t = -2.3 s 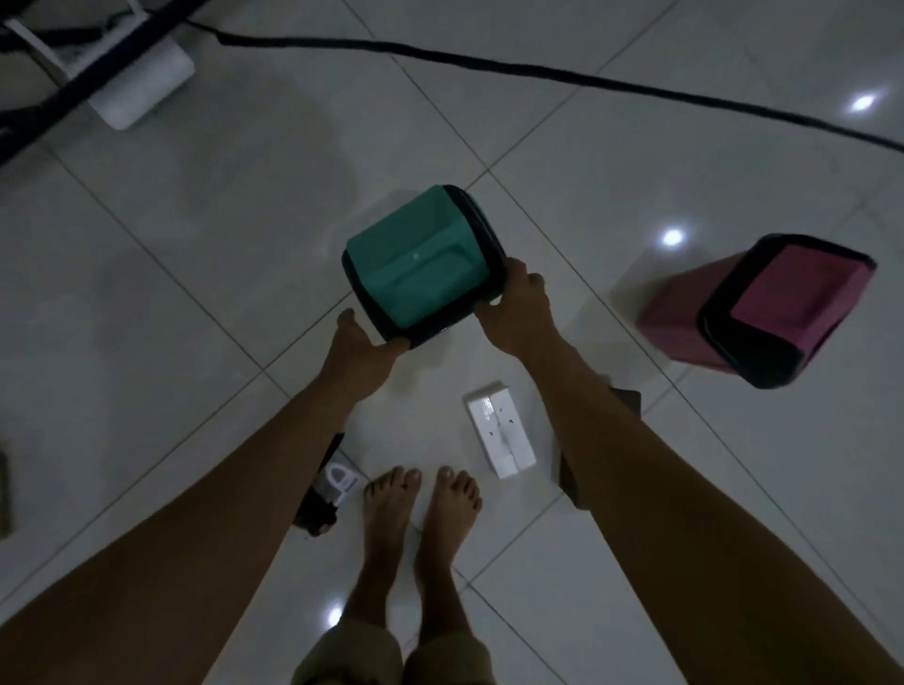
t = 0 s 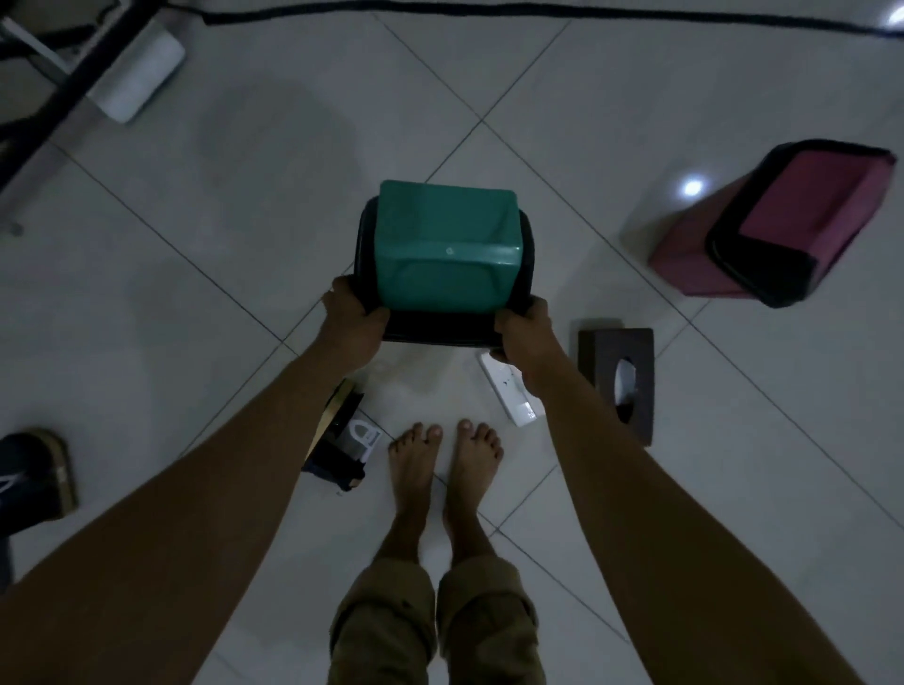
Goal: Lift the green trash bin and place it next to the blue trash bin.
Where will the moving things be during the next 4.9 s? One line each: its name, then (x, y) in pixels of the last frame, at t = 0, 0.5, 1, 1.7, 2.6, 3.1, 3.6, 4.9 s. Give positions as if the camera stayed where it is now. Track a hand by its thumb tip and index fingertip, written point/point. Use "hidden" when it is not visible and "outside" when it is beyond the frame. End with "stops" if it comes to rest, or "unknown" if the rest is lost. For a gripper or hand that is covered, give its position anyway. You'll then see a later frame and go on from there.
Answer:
green trash bin: (445, 263) (670, 247) outside outside outside outside outside outside
left hand: (381, 305)/(359, 281) (593, 322)/(501, 157) unknown
right hand: (495, 318)/(509, 306) (843, 445)/(821, 389) unknown

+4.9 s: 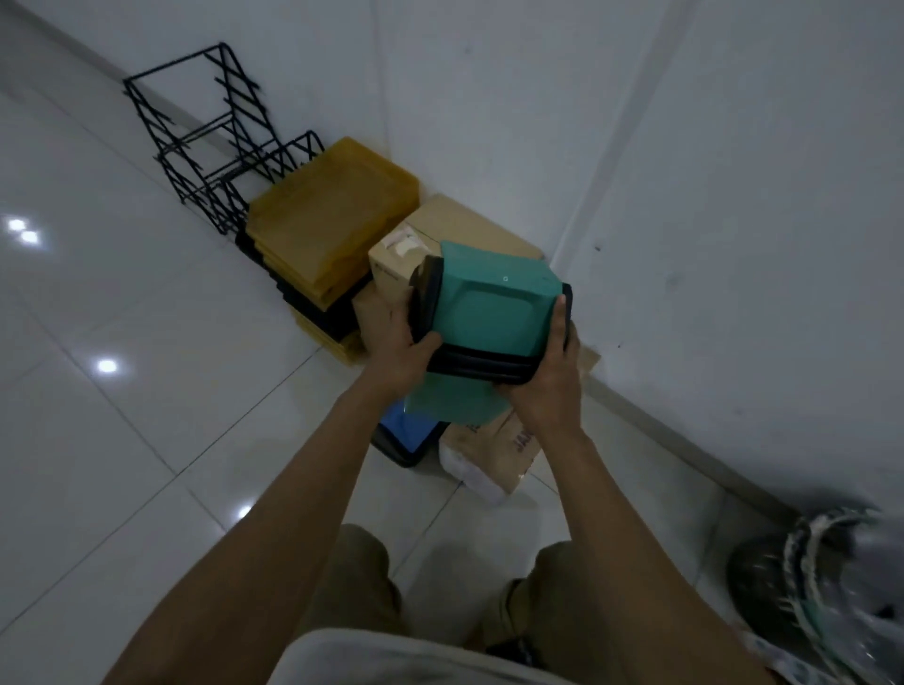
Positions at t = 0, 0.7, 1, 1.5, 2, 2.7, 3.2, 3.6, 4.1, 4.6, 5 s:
green trash bin: (487, 331) (510, 378) (537, 386) (560, 376) (570, 331) (579, 311) stops
blue trash bin: (408, 432) (408, 432) (408, 432) (408, 432) (408, 432) (408, 432) (407, 411) (399, 416) (379, 411) (410, 398) (452, 409)
left hand: (438, 331)/(417, 284) (494, 395)/(465, 355) (518, 390)/(496, 356) (529, 364)/(522, 342) (545, 349)/(535, 310) (463, 369)/(470, 359) (391, 410)/(361, 426) (378, 403)/(361, 405) (347, 393)/(336, 396) (378, 380)/(358, 370) (424, 374)/(406, 359)
right hand: (495, 362)/(567, 293) (518, 419)/(576, 363) (538, 423)/(603, 373) (561, 401)/(617, 367) (571, 357)/(615, 328) (520, 382)/(522, 373) (437, 423)/(440, 394) (423, 434)/(431, 387) (396, 436)/(416, 379) (418, 425)/(459, 367) (461, 434)/(510, 378)

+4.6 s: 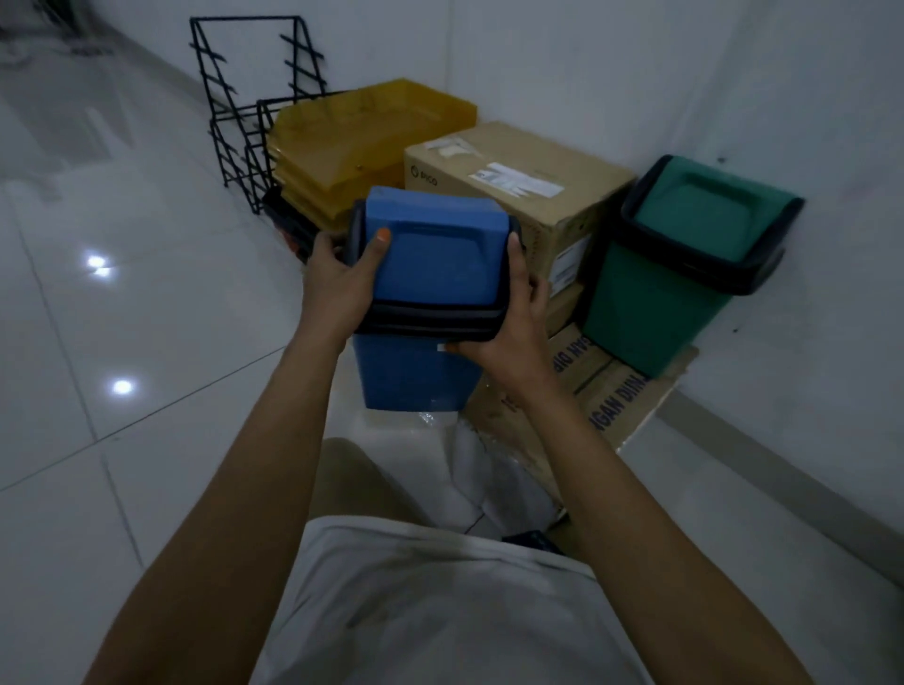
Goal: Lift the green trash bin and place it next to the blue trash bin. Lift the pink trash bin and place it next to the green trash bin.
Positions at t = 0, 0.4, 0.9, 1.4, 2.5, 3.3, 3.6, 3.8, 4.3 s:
blue trash bin: (431, 294) (509, 311) (607, 322) (650, 321) (631, 297) (631, 147) (631, 147) (631, 147) hidden
left hand: (386, 227)/(357, 234) (466, 200)/(436, 210) (570, 237)/(547, 221) (599, 255)/(580, 237) (494, 313)/(483, 290) (332, 185)/(331, 197) outside unknown
right hand: (439, 338)/(521, 233) (513, 346)/(615, 237) (607, 348)/(712, 263) (639, 349)/(750, 273) (546, 338)/(587, 301) (368, 199)/(377, 200) outside outside outside

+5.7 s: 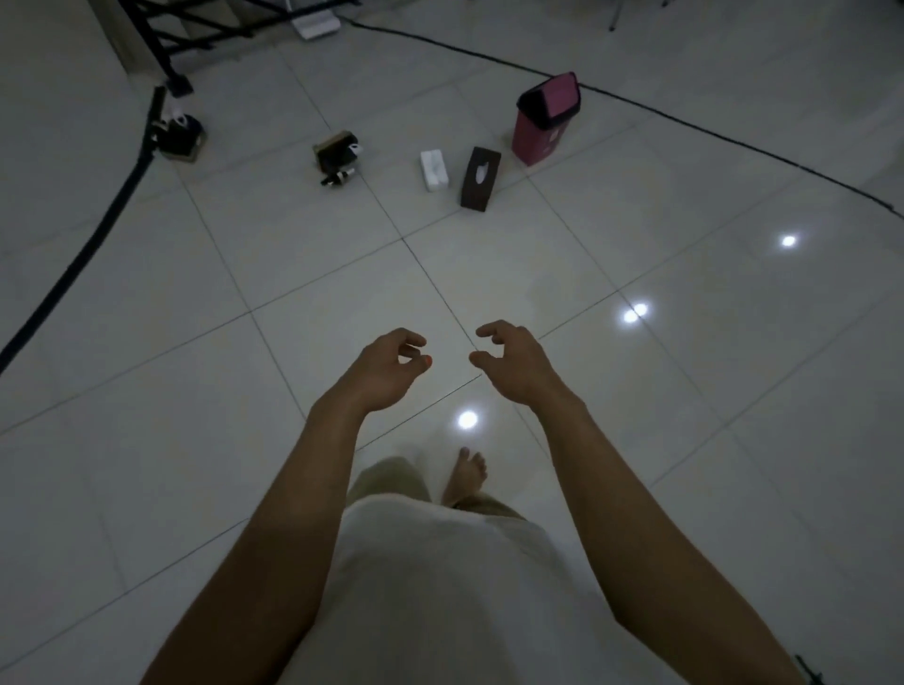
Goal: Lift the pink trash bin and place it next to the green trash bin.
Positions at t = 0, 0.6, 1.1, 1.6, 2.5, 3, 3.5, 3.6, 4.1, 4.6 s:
pink trash bin: (545, 117) (545, 117) (545, 117) (545, 117) (537, 116) (533, 112) (528, 107) (527, 96) (526, 72) (502, 150)
left hand: (429, 355)/(425, 341) (511, 180)/(504, 180) (542, 93)/(533, 99) (587, 53)/(581, 54) (547, 119)/(527, 112) unknown
right hand: (470, 352)/(477, 332) (557, 168)/(558, 164) (579, 82)/(577, 84) (598, 55)/(595, 57) (564, 124)/(578, 91) unknown

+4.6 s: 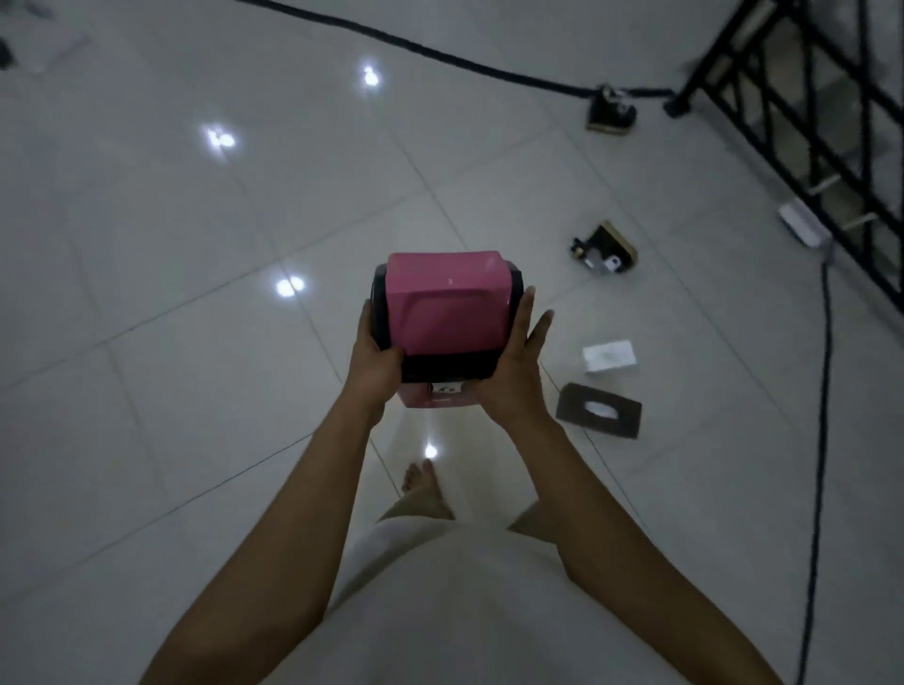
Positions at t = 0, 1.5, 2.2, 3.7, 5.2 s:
pink trash bin: (446, 325) outside outside outside outside
left hand: (415, 345)/(397, 289) outside outside outside outside
right hand: (464, 367)/(538, 291) outside outside outside outside

